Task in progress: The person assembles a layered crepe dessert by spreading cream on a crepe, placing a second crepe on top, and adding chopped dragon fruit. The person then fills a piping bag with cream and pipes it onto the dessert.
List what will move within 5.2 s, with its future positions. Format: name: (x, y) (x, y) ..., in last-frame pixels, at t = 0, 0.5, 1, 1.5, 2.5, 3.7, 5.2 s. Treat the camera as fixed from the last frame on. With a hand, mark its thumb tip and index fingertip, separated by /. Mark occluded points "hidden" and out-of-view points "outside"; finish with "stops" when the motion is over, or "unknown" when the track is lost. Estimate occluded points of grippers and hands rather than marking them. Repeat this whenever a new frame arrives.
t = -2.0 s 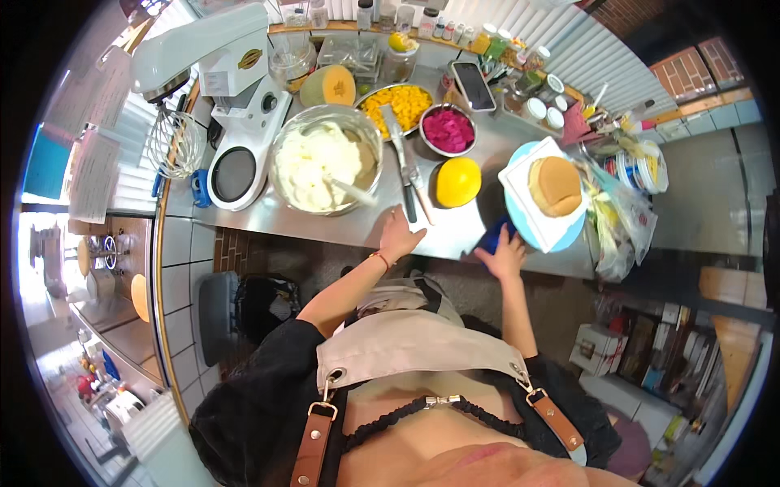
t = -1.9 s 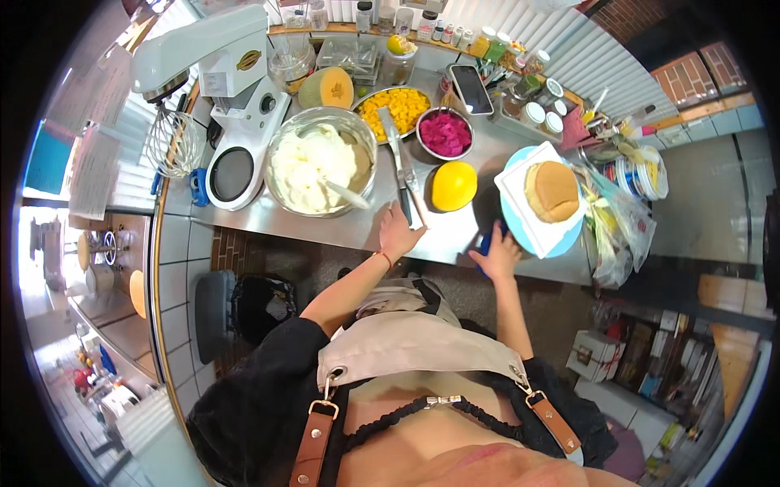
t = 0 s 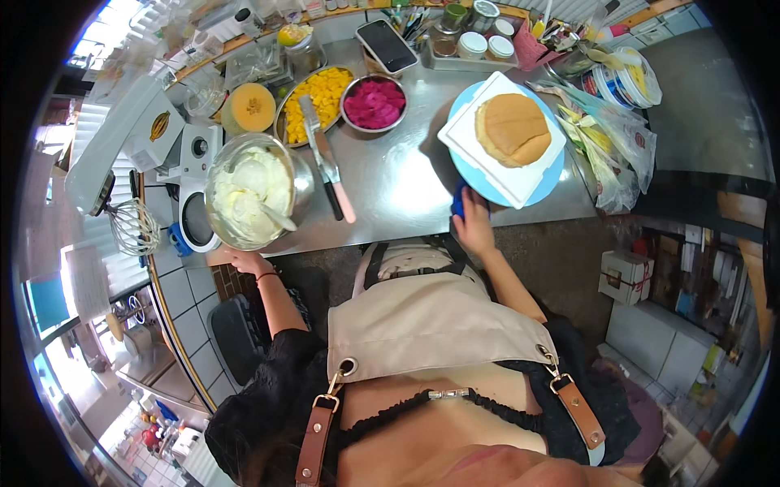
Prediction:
blue cloth: (461, 201) (381, 203) (547, 199) (556, 201) stops
brown-topped cake layer: (513, 129) (513, 129) (513, 129) (514, 129) (408, 188) (433, 196) hidden
round pale yellow cake layer: hidden hidden hidden hidden (505, 130) (500, 129) (413, 190)
left hand: (232, 243)/(232, 249) (371, 229)/(354, 225) (473, 136)/(466, 114) (502, 121)/(494, 100) (393, 196)/(380, 181) (487, 124)/(480, 106) (392, 191)/(395, 173)
right hand: (457, 217)/(465, 190) (393, 226)/(377, 218) (552, 208)/(549, 196) (528, 157)/(532, 153) (433, 179)/(432, 175) (523, 156)/(530, 145) (429, 194)/(424, 181)

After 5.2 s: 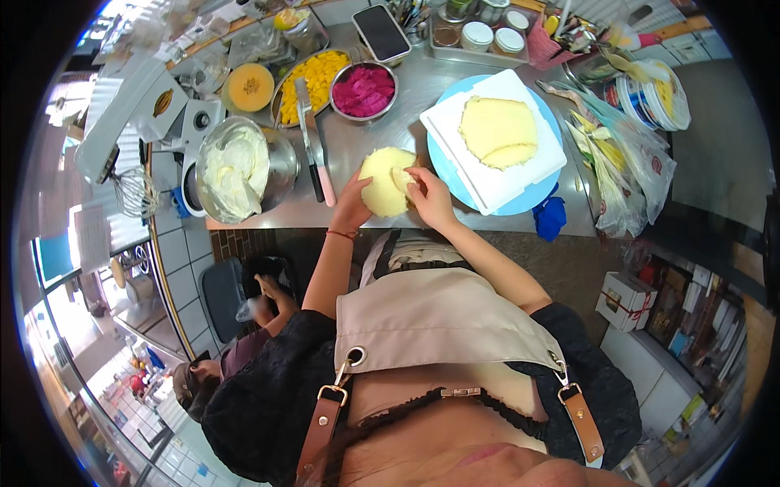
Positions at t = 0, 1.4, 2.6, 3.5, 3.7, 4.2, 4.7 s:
blue cloth: (550, 217) (550, 217) (550, 217) (576, 190) (569, 157) (526, 186) (477, 214)
left hand: (373, 179)/(382, 160) (476, 117)/(471, 110) (470, 168)/(453, 122) (399, 137)/(431, 146) (411, 146)/(442, 157) (446, 171)/(469, 183) (468, 183)/(489, 192)
right hand: (411, 186)/(409, 172) (529, 142)/(537, 131) (558, 173)/(572, 161) (578, 181)/(589, 180) (558, 154)/(573, 146) (522, 191)/(528, 178) (479, 217)/(479, 203)

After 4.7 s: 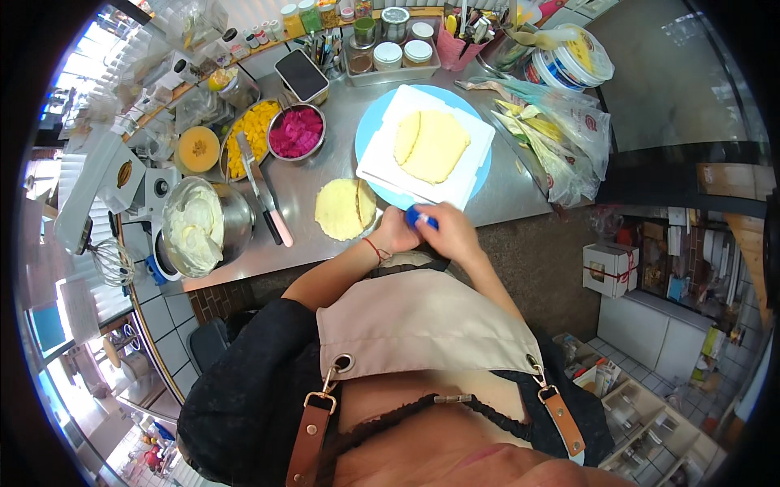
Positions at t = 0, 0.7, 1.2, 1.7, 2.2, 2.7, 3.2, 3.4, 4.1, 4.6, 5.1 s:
blue cloth: (419, 219) (436, 214) (419, 226) (454, 181) (436, 197) (402, 223) (409, 214) (390, 239) (467, 214) stops
left hand: (408, 195)/(431, 198) (384, 193)/(406, 199) (397, 194)/(415, 196) (369, 177)/(389, 181) (371, 183)/(391, 187) (391, 191)/(410, 191) (387, 192)/(406, 191) (385, 195)/(403, 196) (227, 325)/(232, 325) (252, 297)/(258, 304) (292, 286)/(292, 285)
right hand: (422, 222)/(420, 209) (447, 198)/(454, 187) (420, 233)/(423, 224) (456, 192)/(462, 178) (439, 206)/(445, 193) (410, 221)/(413, 211) (420, 202)/(423, 190) (395, 240)/(390, 227) (533, 134)/(533, 129) (390, 112)/(387, 103) (286, 218)/(292, 208)

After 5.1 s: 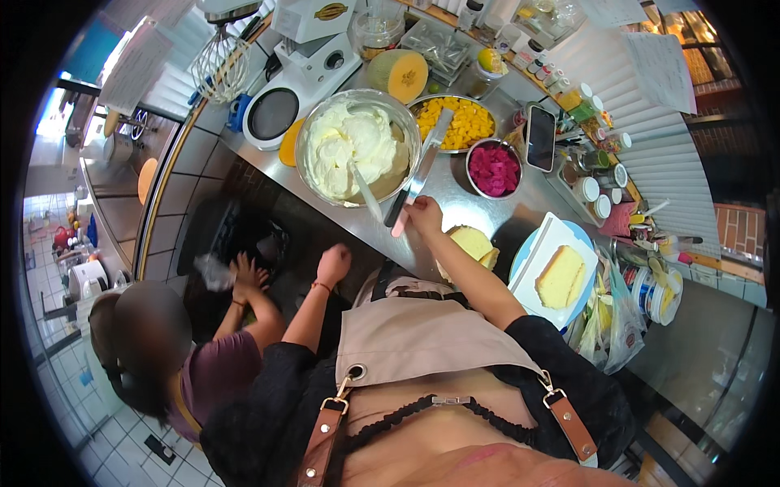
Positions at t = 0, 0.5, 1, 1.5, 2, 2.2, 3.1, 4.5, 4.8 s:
pink-handled palette knife: (422, 172) (422, 165) (479, 161) (454, 133) (417, 150) (436, 131) (576, 265) (573, 332) (562, 326)
steel bowl of whipped cream: (358, 149) (358, 149) (358, 149) (358, 149) (365, 145) (362, 146) (380, 147) stops
left hand: (349, 254)/(347, 252) (393, 213)/(388, 203) (392, 242)/(386, 234) (337, 217)/(321, 200) (329, 202)/(317, 171) (322, 186)/(313, 157) (391, 285)/(394, 277) (416, 54)/(399, 46) (492, 243)/(486, 248)
right hand: (405, 205)/(415, 201) (405, 195)/(411, 199) (506, 228)/(510, 214) (485, 147)/(482, 139) (448, 156)/(450, 164) (471, 142)/(476, 141) (572, 301)/(566, 299) (554, 362)/(553, 355) (542, 352)/(552, 344)

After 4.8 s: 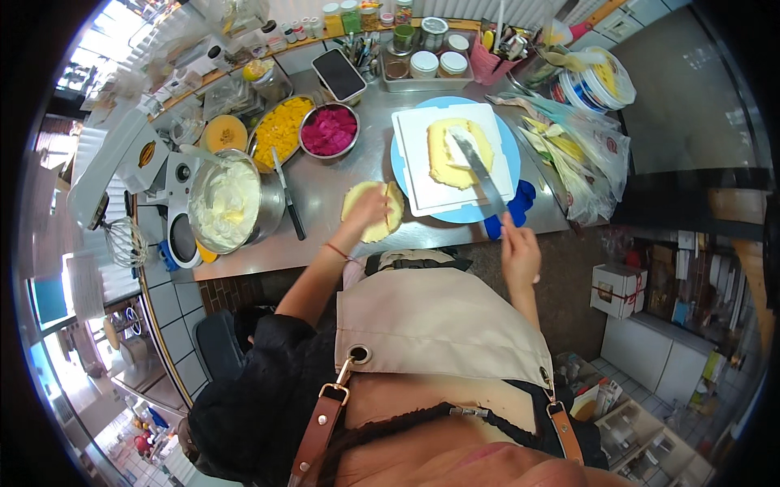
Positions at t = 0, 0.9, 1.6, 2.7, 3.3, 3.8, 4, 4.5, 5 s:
pink-handled palette knife: (490, 192) (508, 194) (506, 189) (420, 144) (263, 199) (258, 198) (263, 190) (435, 157) (482, 199)
left hand: (375, 183)/(382, 190) (366, 167)/(391, 175) (369, 164)/(394, 175) (330, 212)/(333, 206) (257, 246)/(219, 235) (258, 245)/(223, 233) (259, 247)/(224, 236) (388, 207)/(395, 199) (389, 162)/(407, 167)
right hand: (509, 231)/(511, 216) (520, 228)/(520, 215) (525, 218)/(522, 207) (468, 177)/(463, 168) (275, 185)/(282, 181) (266, 183)/(276, 179) (276, 175)/(286, 174) (465, 177)/(460, 179) (504, 229)/(503, 213)

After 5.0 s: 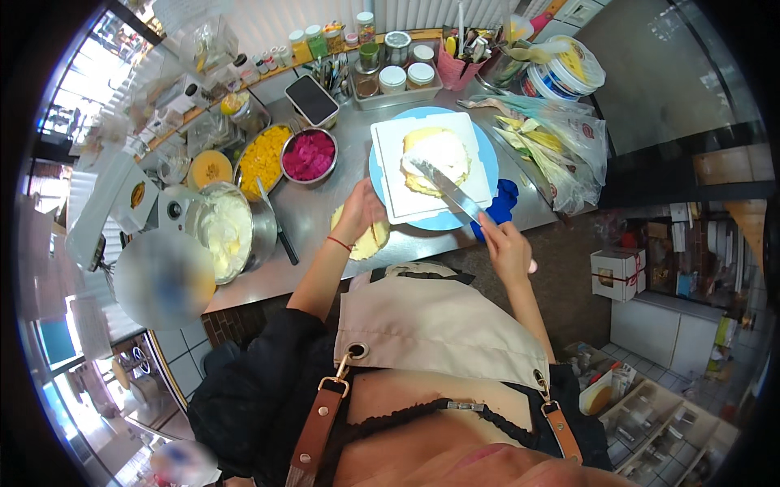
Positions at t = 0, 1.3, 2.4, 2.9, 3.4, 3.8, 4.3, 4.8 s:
pink-handled palette knife: (464, 203) (483, 178) (477, 186) (517, 174) (266, 181) (233, 237) (224, 243) (224, 243)
steel bowl of chopped dragon fruit: (308, 156) (308, 156) (308, 156) (308, 156) (308, 156) (308, 156) (308, 156) (310, 185)
left hand: (369, 178)/(388, 181) (348, 176)/(376, 181) (354, 184)/(384, 194) (348, 198)/(366, 201) (303, 260)/(311, 258) (245, 287)/(255, 282) (292, 189)/(296, 187) (288, 206)/(297, 203)
right hand: (490, 229)/(487, 214) (513, 202)/(511, 192) (508, 207)/(505, 198) (524, 206)/(521, 197) (312, 228)/(303, 226) (368, 213)/(364, 216) (348, 192)/(346, 189) (346, 171)/(348, 159)

